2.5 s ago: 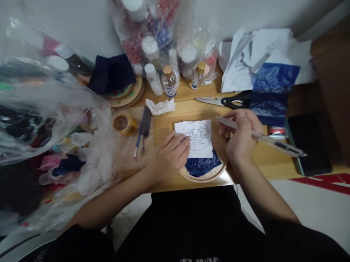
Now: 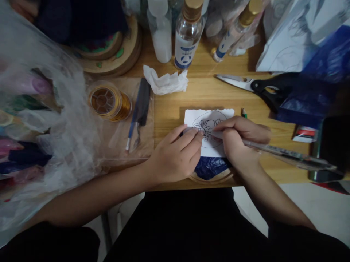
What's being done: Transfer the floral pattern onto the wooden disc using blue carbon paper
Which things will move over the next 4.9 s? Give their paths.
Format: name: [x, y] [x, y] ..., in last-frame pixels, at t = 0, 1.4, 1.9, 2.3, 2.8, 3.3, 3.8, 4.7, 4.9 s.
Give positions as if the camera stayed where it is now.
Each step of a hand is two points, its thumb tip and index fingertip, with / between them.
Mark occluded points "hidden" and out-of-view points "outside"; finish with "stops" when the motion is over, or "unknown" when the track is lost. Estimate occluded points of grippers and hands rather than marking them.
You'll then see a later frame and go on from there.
clear pen with white grip: [269, 149] [274, 150] [275, 148] [278, 150] [277, 150] [279, 149] [280, 151] [273, 149] [276, 150]
right hand: [225, 127]/[213, 132] [231, 127]/[217, 129] [233, 126]/[219, 130] [235, 128]/[220, 130] [235, 128]/[220, 131] [234, 129]/[219, 132] [236, 130]/[221, 133] [230, 127]/[216, 131] [232, 127]/[217, 131]

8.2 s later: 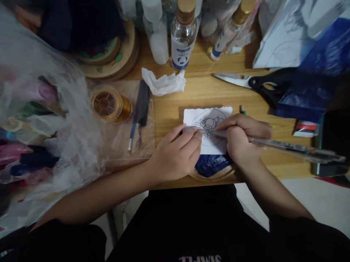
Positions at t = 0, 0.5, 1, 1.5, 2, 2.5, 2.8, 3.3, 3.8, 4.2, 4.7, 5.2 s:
clear pen with white grip: [276, 144] [275, 144] [276, 143] [277, 144] [277, 143] [293, 136] [250, 121] outside outside outside [309, 90] outside
white paper with floral pattern: [207, 131] [208, 131] [208, 131] [208, 131] [207, 131] [204, 130] [204, 130] [282, 74] [275, 73] [271, 74] [256, 84] [257, 86]
small blue carbon paper sheet: [211, 164] [211, 164] [211, 164] [211, 164] [211, 164] [211, 164] [211, 164] [211, 147] [187, 149] [154, 144] [147, 137] [147, 137]
left hand: [198, 148]/[200, 143] [197, 149]/[201, 143] [198, 148]/[200, 143] [198, 149]/[202, 143] [198, 149]/[201, 143] [197, 150]/[204, 143] [198, 149]/[208, 144] [199, 132]/[190, 111] [167, 145]/[156, 146] [129, 143]/[122, 129] [216, 185]/[220, 160] [244, 191]/[260, 176]
right hand: [230, 126]/[216, 132] [230, 126]/[217, 131] [230, 125]/[216, 131] [231, 127]/[215, 132] [229, 127]/[216, 132] [264, 105]/[244, 113] [237, 108]/[244, 90] [347, 76]/outside [333, 63]/outside [323, 65]/[349, 50] [295, 74]/[320, 55] outside

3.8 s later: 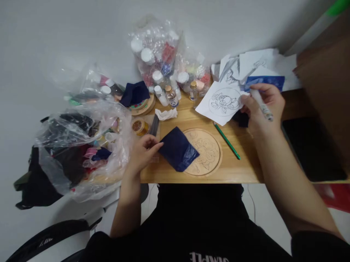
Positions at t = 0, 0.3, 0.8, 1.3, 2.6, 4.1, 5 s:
clear pen with white grip: [261, 104] [260, 104] [247, 108] [279, 103] [220, 135] stops
white paper with floral pattern: [221, 103] [221, 103] [219, 109] stops
small blue carbon paper sheet: [178, 149] [159, 148] [156, 143] stops
left hand: [163, 143]/[158, 145] [145, 144]/[143, 136] [197, 173]/[197, 154] [227, 186]/[236, 172] [235, 187]/[242, 175] [234, 183]/[240, 172] [233, 183]/[241, 172]
right hand: [238, 96]/[251, 88] [236, 97]/[248, 90] [233, 102]/[240, 93] [279, 81]/[271, 84] [195, 127]/[190, 129] stops

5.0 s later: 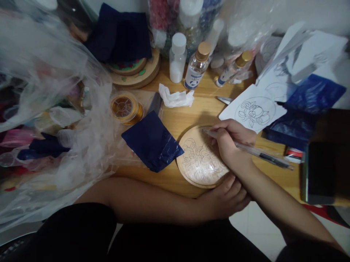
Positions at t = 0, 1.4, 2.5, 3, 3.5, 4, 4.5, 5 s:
clear pen with white grip: [247, 149] [289, 158] [189, 110] [186, 109] stops
white paper with floral pattern: [253, 111] [253, 111] [253, 111] [253, 111] [253, 111] [253, 111] [248, 116] [209, 156]
green pencil: [250, 155] [250, 155] [250, 155] [250, 155] [254, 153] [324, 171] [302, 116] hidden
right hand: [218, 129]/[210, 130] [252, 123]/[250, 126] [203, 111]/[196, 112] [247, 131]/[250, 131] [261, 166]/[260, 158] [293, 171]/[300, 150] [263, 115]/[285, 111] [277, 149]/[320, 147]

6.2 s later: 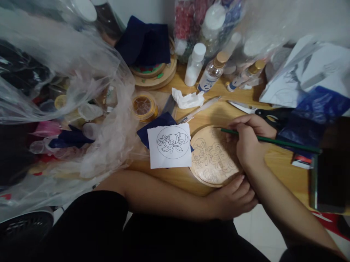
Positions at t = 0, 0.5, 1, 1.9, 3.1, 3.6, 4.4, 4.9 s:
green pencil: [268, 140] [259, 140] [264, 140] [271, 142] [266, 138] [274, 139] [275, 138] [257, 142]
right hand: [237, 123]/[229, 127] [231, 128]/[224, 133] [233, 129]/[226, 133] [241, 128]/[230, 130] [240, 127]/[229, 130] [243, 128]/[232, 130] [245, 127]/[232, 129] [228, 131]/[219, 134]

